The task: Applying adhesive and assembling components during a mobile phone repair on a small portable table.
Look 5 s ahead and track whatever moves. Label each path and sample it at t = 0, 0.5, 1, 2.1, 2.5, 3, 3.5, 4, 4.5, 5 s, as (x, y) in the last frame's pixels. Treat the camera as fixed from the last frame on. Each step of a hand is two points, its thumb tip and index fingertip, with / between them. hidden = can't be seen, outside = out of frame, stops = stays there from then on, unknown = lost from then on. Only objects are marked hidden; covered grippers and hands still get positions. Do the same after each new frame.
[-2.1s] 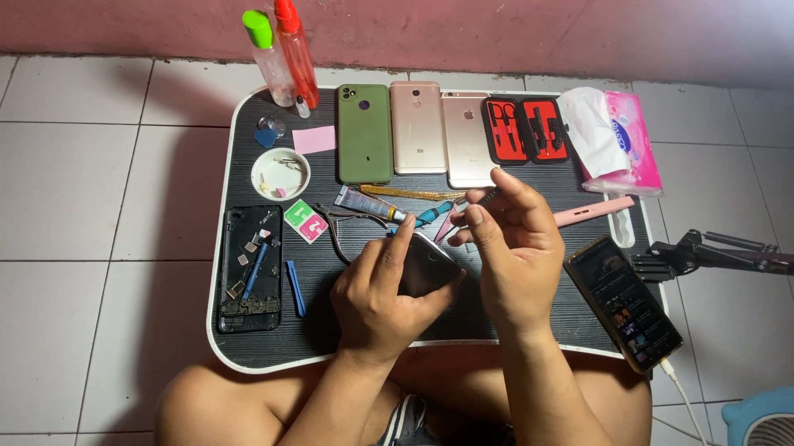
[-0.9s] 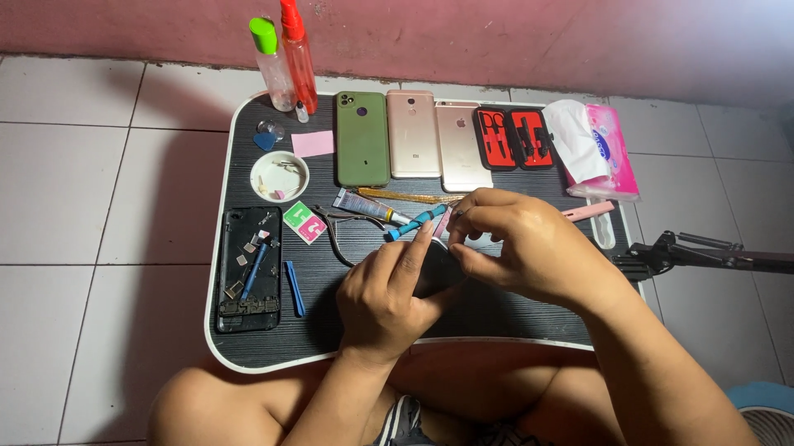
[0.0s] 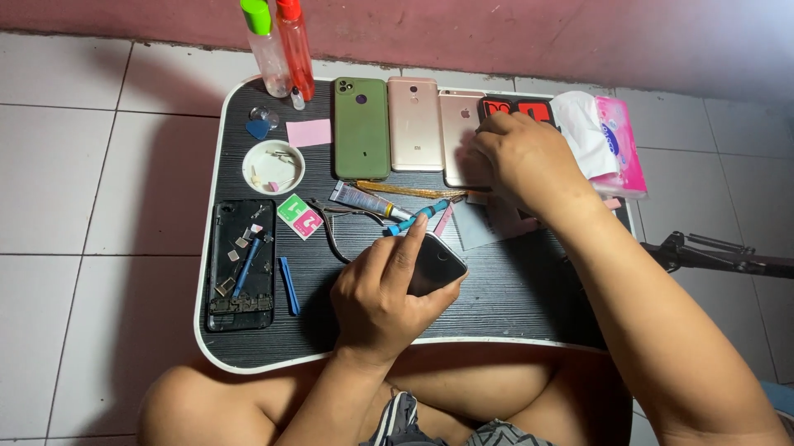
black-screen smartphone: (431, 265) (433, 266) (434, 266) (422, 286) (411, 296) (411, 298) (385, 289) (302, 276) (391, 278) (131, 270)
round blue opening pick: hidden hidden hidden hidden (428, 282) (428, 282) (428, 282) (428, 282) (452, 275) (454, 271)
left hand: (457, 264)/(420, 220) (461, 267)/(421, 221) (465, 268)/(416, 218) (466, 312)/(404, 235) (452, 315)/(398, 241) (457, 316)/(395, 241) (372, 281)/(369, 222) (267, 241)/(286, 206) (360, 244)/(365, 219) (46, 257)/(88, 206)
right hand: (471, 153)/(479, 150) (541, 163)/(524, 144) (512, 194)/(509, 175) (467, 307)/(460, 280) (457, 317)/(448, 297) (461, 314)/(443, 302) (497, 280)/(472, 260) (466, 268)/(467, 263) (459, 283)/(462, 262) (323, 289)/(319, 278)

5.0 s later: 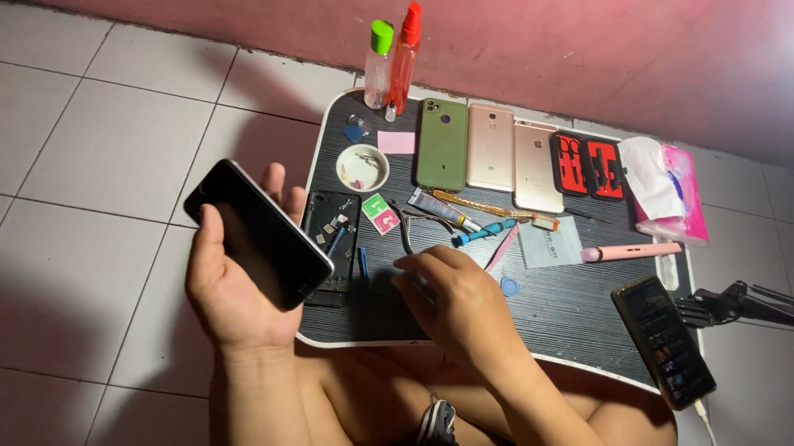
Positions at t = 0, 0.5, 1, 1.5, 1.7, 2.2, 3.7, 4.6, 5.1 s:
black-screen smartphone: (259, 233) (253, 233) (256, 229) (259, 229) (336, 249) (428, 284) (405, 310) (405, 310) (290, 300)
clear suction cup: (360, 124) (360, 124) (353, 125) (379, 114) (519, 170) (542, 293) hidden hidden (537, 294)
green and pink wipe sachets: (380, 213) (380, 213) (380, 213) (380, 213) (380, 213) (380, 213) (338, 157) (349, 131) (349, 131)
left hand: (209, 210)/(237, 175) (184, 211)/(238, 181) (193, 203)/(241, 190) (191, 206)/(242, 188) (279, 217)/(329, 195) (389, 259)/(437, 245) (357, 302)/(424, 279) (354, 303)/(421, 278) (195, 335)/(279, 260)
right hand: (401, 280)/(397, 269) (361, 130)/(370, 134) (352, 133)/(359, 119) (371, 117)/(373, 111) (514, 179)/(521, 174) (540, 307)/(552, 273) (343, 156)/(355, 143) (421, 141)/(414, 136) (402, 259)/(417, 261)

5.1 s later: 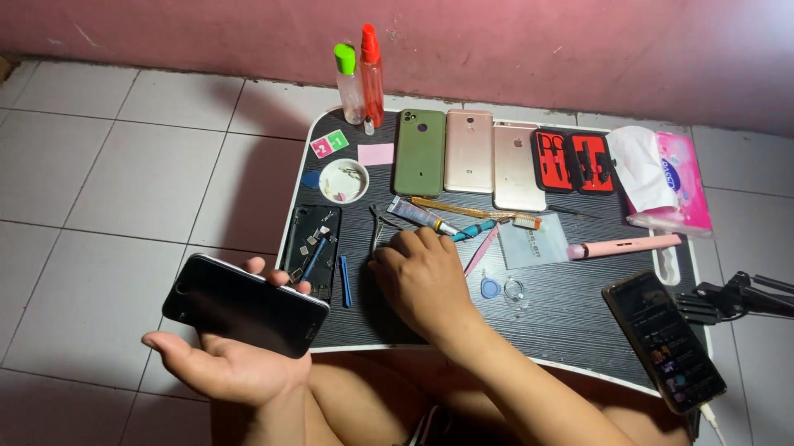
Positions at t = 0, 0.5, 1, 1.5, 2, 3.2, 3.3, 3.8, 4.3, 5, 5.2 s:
black-screen smartphone: (246, 306) (265, 312) (242, 322) (203, 347) (172, 363) (450, 298) (445, 295) (427, 298) stops
metal nippers: (380, 229) (364, 241) stops
blue plastic pry tool: (345, 281) (345, 281) (350, 277) hidden hidden (378, 254) stops
pink tweezers: (481, 249) (481, 249) (481, 249) (481, 249) (481, 249) (481, 249) (479, 268) hidden hidden (637, 239) (637, 239)
amber toothbrush: (474, 212) (474, 212) (474, 212) (474, 212) (474, 212) (474, 212) (474, 212) (474, 212) (474, 212) (515, 225) (521, 226)
teal precision screwdriver: (473, 230) (473, 230) (473, 230) (473, 230) (473, 230) (473, 230) (473, 230) (473, 230) (473, 230) (473, 230) (461, 245)
left hand: (152, 339)/(237, 271) (177, 332)/(253, 272) (145, 343)/(226, 275) (97, 378)/(190, 302) (56, 402)/(156, 319) (429, 239)/(468, 269) (426, 241)/(459, 265) (388, 259)/(437, 249) (385, 262)/(444, 256) (398, 253)/(453, 259) (391, 259)/(447, 256)
right hand: (372, 263)/(388, 264) (358, 301)/(354, 284) (366, 297)/(376, 303) (318, 251)/(313, 253) (304, 257)/(314, 250) (515, 280)/(508, 276) (497, 265)/(490, 264) (570, 221)/(561, 217) (586, 230)/(577, 221) (531, 251)/(526, 231) (491, 259)/(495, 246)

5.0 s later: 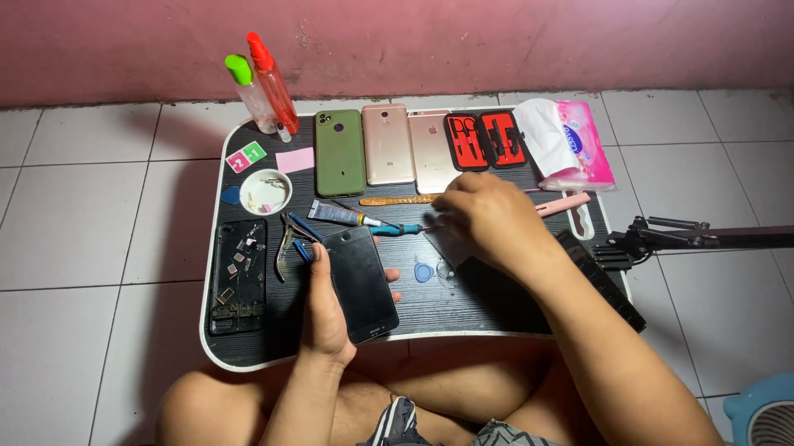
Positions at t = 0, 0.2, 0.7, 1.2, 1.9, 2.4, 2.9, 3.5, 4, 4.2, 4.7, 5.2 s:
black-screen smartphone: (361, 285) (355, 287) (355, 287) (353, 288) (354, 292) (339, 296) (337, 295) (360, 274) (373, 275) (370, 281) (367, 283) (376, 287)
clear suction cup: (445, 270) (445, 270) (445, 270) (445, 270) (445, 270) (445, 270) (445, 270) (445, 270) (445, 270) (445, 270) (427, 264) (378, 258)
teal precision screwdriver: (396, 229) (389, 230) (494, 238) (506, 244) stops
pink makeup brush: (556, 207) (556, 207) (509, 220) (533, 198) (481, 192) (291, 186) (274, 179) stops
left hand: (312, 244)/(375, 243) (305, 251)/(368, 241) (309, 249)/(375, 239) (309, 255)/(369, 243) (317, 266)/(367, 257) (299, 270)/(364, 265) (284, 274)/(352, 253) (303, 252)/(370, 231) (311, 257)/(374, 226) (308, 262)/(365, 226) (317, 253)/(376, 221) (329, 258)/(367, 220)
right hand: (450, 224)/(443, 206) (416, 239)/(418, 226) (527, 241)/(523, 225) (531, 229)/(530, 220) (486, 210)/(486, 195) (239, 147)/(261, 154) (281, 146)/(285, 132) (468, 297)/(467, 290) (448, 291)/(453, 273) (474, 274)/(470, 255) (428, 280)/(423, 273) (380, 266)/(371, 261)

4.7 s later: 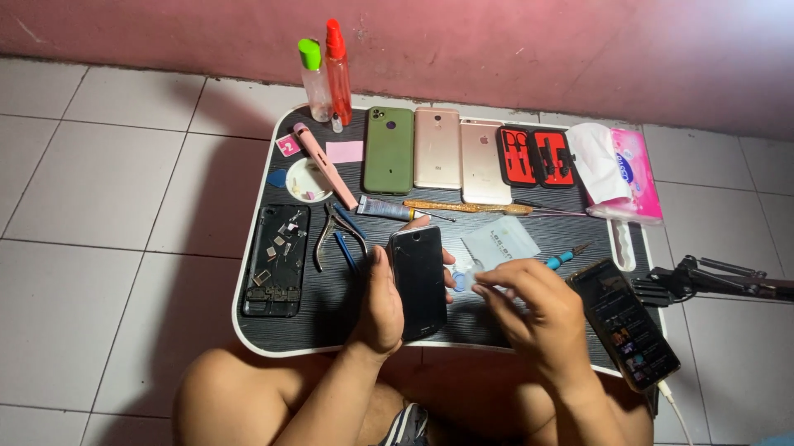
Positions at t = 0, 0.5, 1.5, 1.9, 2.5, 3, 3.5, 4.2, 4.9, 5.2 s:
black-screen smartphone: (418, 284) (425, 289) (421, 297) (422, 297) (428, 291) (436, 291) (439, 279) (439, 280) (380, 289) (393, 287)
clear suction cup: (475, 273) (428, 259) (432, 260) (442, 273) (445, 273) (447, 277) (443, 278) (444, 283) (378, 260) (386, 255)
left hand: (377, 247)/(430, 222) (383, 254)/(422, 221) (384, 250)/(420, 227) (382, 262)/(452, 239) (393, 266)/(460, 233) (398, 274)/(459, 234) (415, 274)/(449, 238) (415, 289)/(454, 246) (329, 251)/(384, 219) (391, 255)/(399, 248)
right hand: (483, 288)/(479, 281) (437, 268)/(430, 262) (429, 269)/(449, 251) (449, 288)/(467, 264) (440, 283)/(463, 263) (450, 282)/(466, 274) (433, 303)/(456, 297) (431, 311)/(464, 305) (464, 296)/(474, 280) (463, 277)/(467, 264)

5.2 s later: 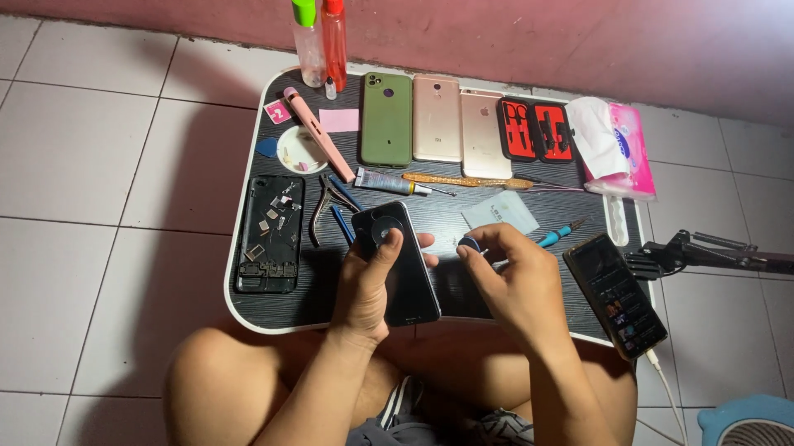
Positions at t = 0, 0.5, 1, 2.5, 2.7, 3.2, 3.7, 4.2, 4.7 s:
black-screen smartphone: (396, 264) (403, 264) (414, 274) (430, 271) (441, 277) (460, 268) (455, 265) (456, 267) (465, 258)
clear suction cup: (386, 232) (389, 233) (403, 244) (431, 245) (446, 250) (472, 245) (465, 245) (463, 249) (475, 245)
round blue opening pick: (469, 245) (443, 274) (451, 267) (463, 216) (476, 217) (505, 213) (506, 206) (489, 198) (491, 197)
left hand: (395, 231)/(401, 225) (403, 230)/(406, 241) (420, 246)/(415, 237) (448, 247)/(439, 235) (464, 253)/(448, 243) (489, 253)/(469, 238) (479, 255)/(459, 249) (474, 260)/(461, 253) (487, 259)/(470, 243)
right hand: (468, 254)/(472, 241) (448, 280)/(449, 266) (453, 273)/(461, 259) (467, 217)/(467, 202) (487, 216)/(479, 203) (509, 219)/(504, 203) (512, 221)/(508, 193) (494, 214)/(488, 188) (494, 208)/(489, 187)

